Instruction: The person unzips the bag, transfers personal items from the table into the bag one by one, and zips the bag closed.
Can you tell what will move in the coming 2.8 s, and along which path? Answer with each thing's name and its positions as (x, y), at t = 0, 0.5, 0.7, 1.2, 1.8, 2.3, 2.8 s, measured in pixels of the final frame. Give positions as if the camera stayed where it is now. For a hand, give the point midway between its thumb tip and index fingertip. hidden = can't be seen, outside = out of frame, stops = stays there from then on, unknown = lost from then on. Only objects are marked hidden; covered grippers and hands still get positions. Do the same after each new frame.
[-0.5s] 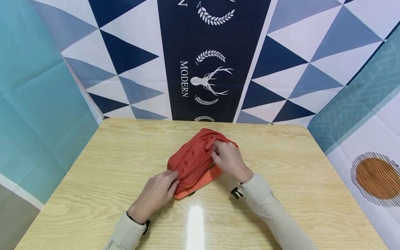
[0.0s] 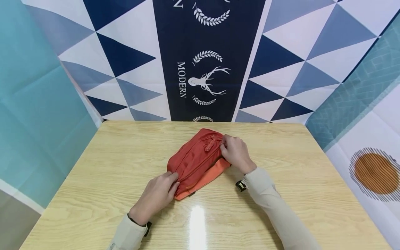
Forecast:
left hand: (183, 185) (183, 186) (183, 186) (183, 176) (194, 180) (193, 159) unknown
right hand: (229, 145) (231, 142) (231, 142) (223, 157) (225, 151) (227, 164) unknown

